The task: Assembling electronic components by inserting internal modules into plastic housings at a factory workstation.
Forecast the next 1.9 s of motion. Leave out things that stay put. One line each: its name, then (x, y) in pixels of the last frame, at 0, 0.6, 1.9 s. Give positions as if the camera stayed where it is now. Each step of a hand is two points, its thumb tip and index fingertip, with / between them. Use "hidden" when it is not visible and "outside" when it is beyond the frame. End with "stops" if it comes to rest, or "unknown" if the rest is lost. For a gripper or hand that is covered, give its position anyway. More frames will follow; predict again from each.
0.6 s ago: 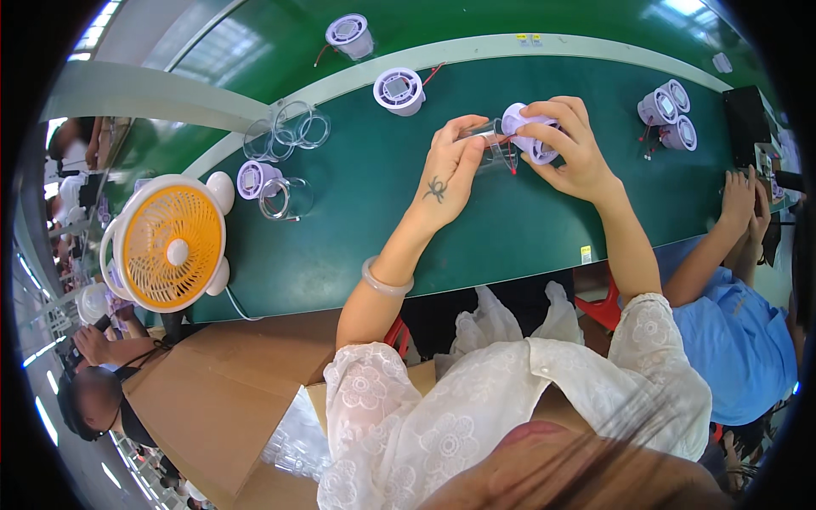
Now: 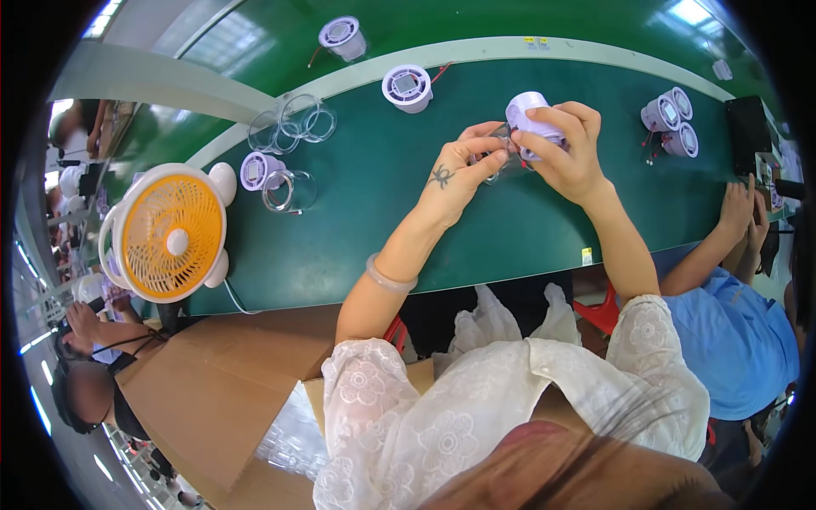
clear plastic cylindrical housing: (502, 153) (503, 155) (490, 139)
left hand: (505, 155)/(514, 149) (505, 152)/(518, 145) (499, 146)/(498, 141)
right hand: (529, 149)/(517, 138) (530, 144)/(509, 140) (534, 151)/(533, 104)

